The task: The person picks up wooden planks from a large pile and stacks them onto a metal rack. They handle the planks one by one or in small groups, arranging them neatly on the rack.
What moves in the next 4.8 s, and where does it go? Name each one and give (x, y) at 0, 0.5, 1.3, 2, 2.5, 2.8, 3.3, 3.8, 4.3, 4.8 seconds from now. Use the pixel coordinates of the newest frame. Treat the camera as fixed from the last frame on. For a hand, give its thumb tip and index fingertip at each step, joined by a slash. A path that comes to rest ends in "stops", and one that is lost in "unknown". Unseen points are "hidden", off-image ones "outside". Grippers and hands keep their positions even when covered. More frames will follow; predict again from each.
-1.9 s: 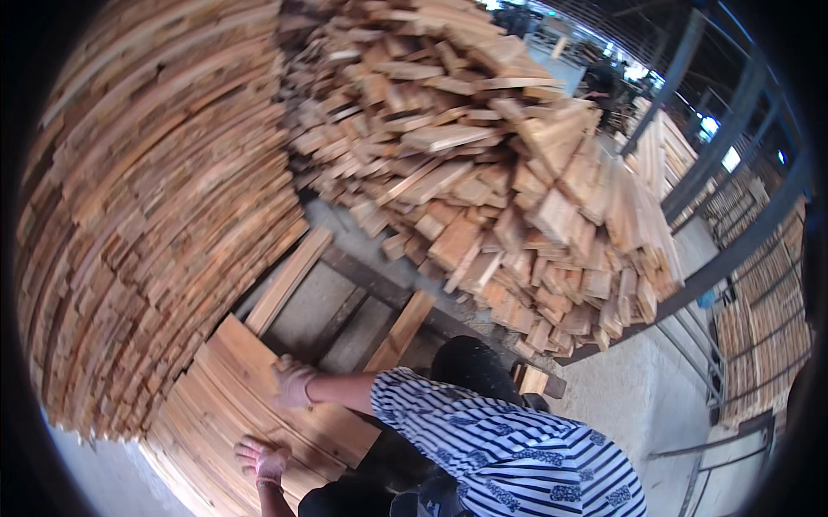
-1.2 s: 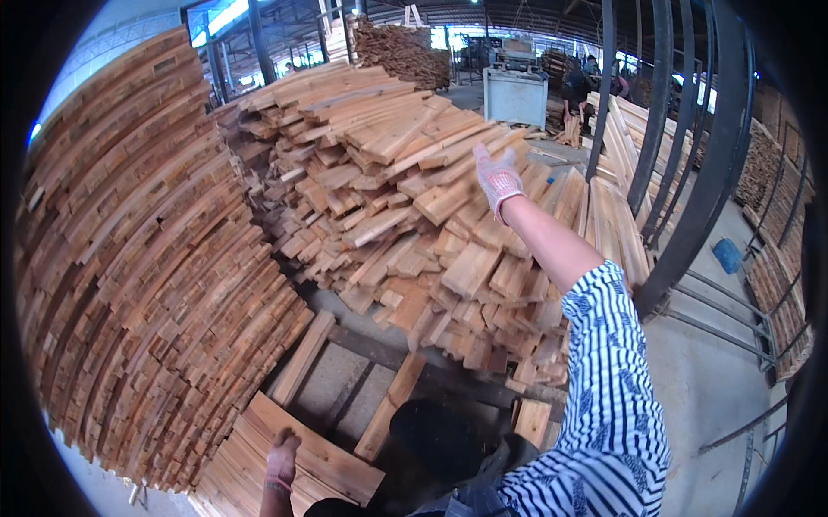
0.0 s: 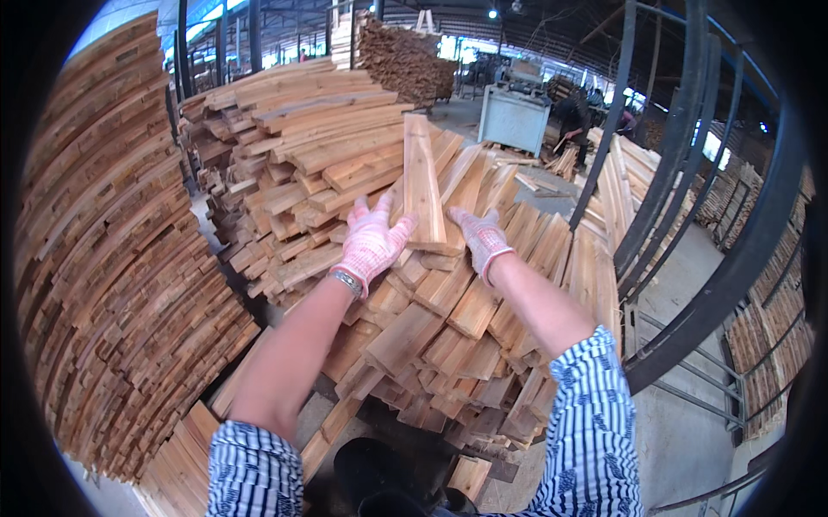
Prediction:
bundle of wooden planks: (430, 191) (427, 284) (351, 378) (107, 433) (164, 511) (165, 457) (238, 478) (225, 480) (231, 481) (226, 457)
pair of wooden planks: hidden hidden hidden hidden hidden hidden (260, 411) (248, 441) (263, 417) (222, 433)
left hand: (407, 215)/(376, 189) (379, 353)/(354, 299) (330, 417)/(321, 367) (177, 500)/(147, 474) outside (203, 494)/(194, 486) (248, 475)/(241, 489) (241, 481)/(235, 493) (244, 481)/(237, 495) (229, 451)/(237, 450)
right hand: (448, 209)/(485, 212) (445, 316)/(478, 300) (370, 435)/(432, 381) (177, 500)/(161, 423) outside/(190, 495) (202, 481)/(195, 435) (279, 423)/(275, 390) (248, 445)/(256, 420) (261, 429)/(259, 400) (229, 462)/(230, 459)

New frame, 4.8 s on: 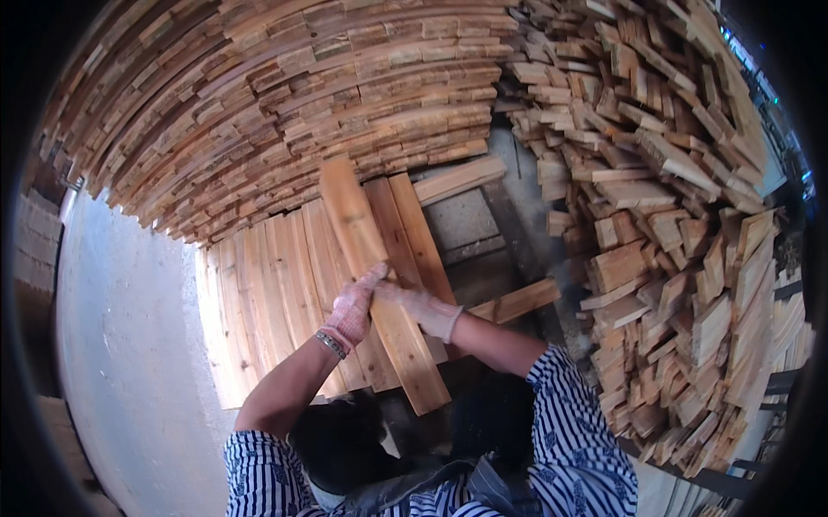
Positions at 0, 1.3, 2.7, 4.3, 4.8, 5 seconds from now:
bundle of wooden planks: (378, 282) (457, 249) (546, 303) hidden hidden hidden
bundle of wooden planks: hidden hidden (767, 300) (707, 369) (671, 338) (671, 353)
left hand: (383, 273)/(386, 272) (370, 327)/(337, 288) (618, 300)/(599, 246) (579, 490)/(584, 370) (568, 278)/(583, 287) (634, 273)/(621, 288)
right hand: (380, 292)/(374, 281) (454, 267)/(464, 231) (714, 339)/(747, 329) (652, 433)/(632, 399) (650, 403)/(622, 363) (652, 414)/(641, 383)

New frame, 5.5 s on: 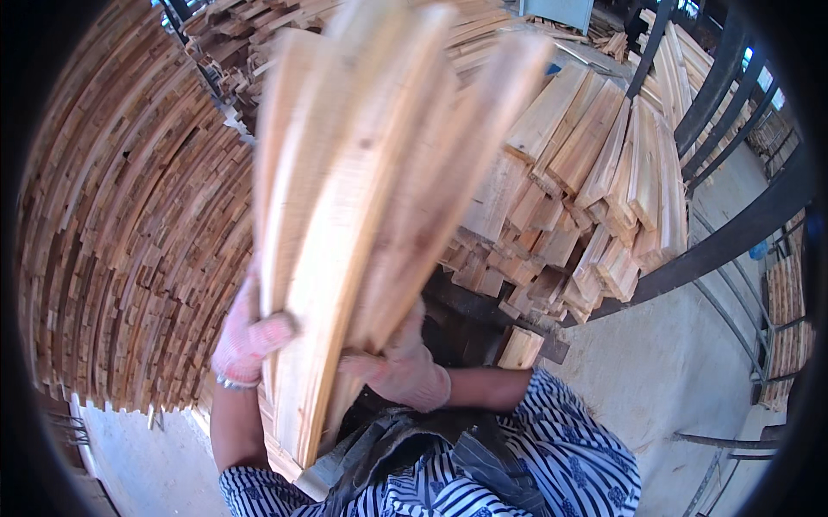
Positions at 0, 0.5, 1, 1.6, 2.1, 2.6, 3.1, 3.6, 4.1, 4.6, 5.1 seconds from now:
bundle of wooden planks: (362, 213) (157, 327) (215, 339) (286, 355) (293, 375) (286, 370) (286, 390) (284, 389) (284, 394) stops
small stack of wooden planks: hidden hidden hidden hidden hidden (297, 347) (298, 333) (284, 360) (292, 366) (292, 346) (342, 274)
left hand: (295, 328)/(283, 245) (244, 371)/(221, 362) (272, 366)/(265, 352) (279, 357)/(282, 351) (292, 379)/(282, 394) (286, 375)/(278, 387) (288, 379)/(280, 389) (285, 381)/(274, 394) (283, 382)/(280, 386) (284, 381)/(276, 390) (286, 389)/(273, 398)
right hand: (339, 364)/(394, 281) (232, 375)/(221, 267) (273, 372)/(261, 304) (287, 360)/(292, 322) (288, 382)/(278, 338) (297, 363)/(283, 326) (284, 326)/(282, 312) (284, 373)/(273, 332) (285, 378)/(277, 343) (286, 356)/(280, 323) (329, 275)/(342, 258)

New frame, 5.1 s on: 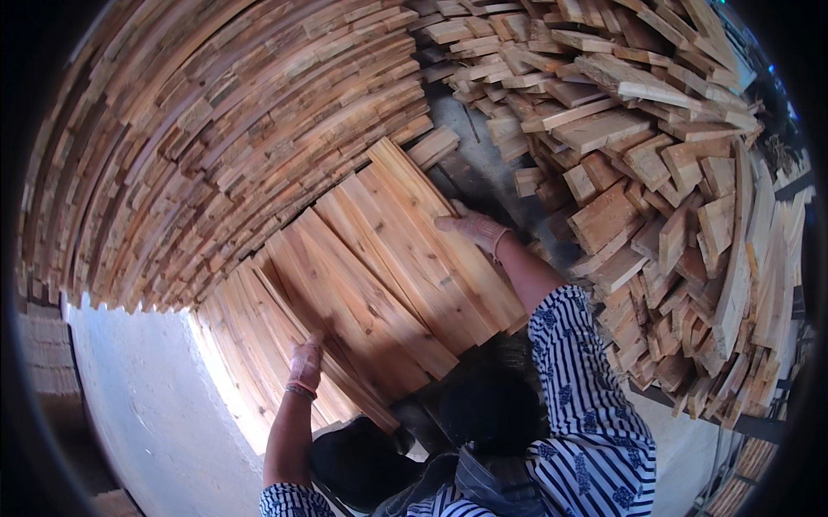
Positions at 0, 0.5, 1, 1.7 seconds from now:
small stack of wooden planks: (446, 226) (438, 225) (453, 219) (479, 214)
right hand: (435, 222)/(451, 205) (446, 238)/(444, 195) (454, 224)/(464, 186) (473, 205)/(478, 194)

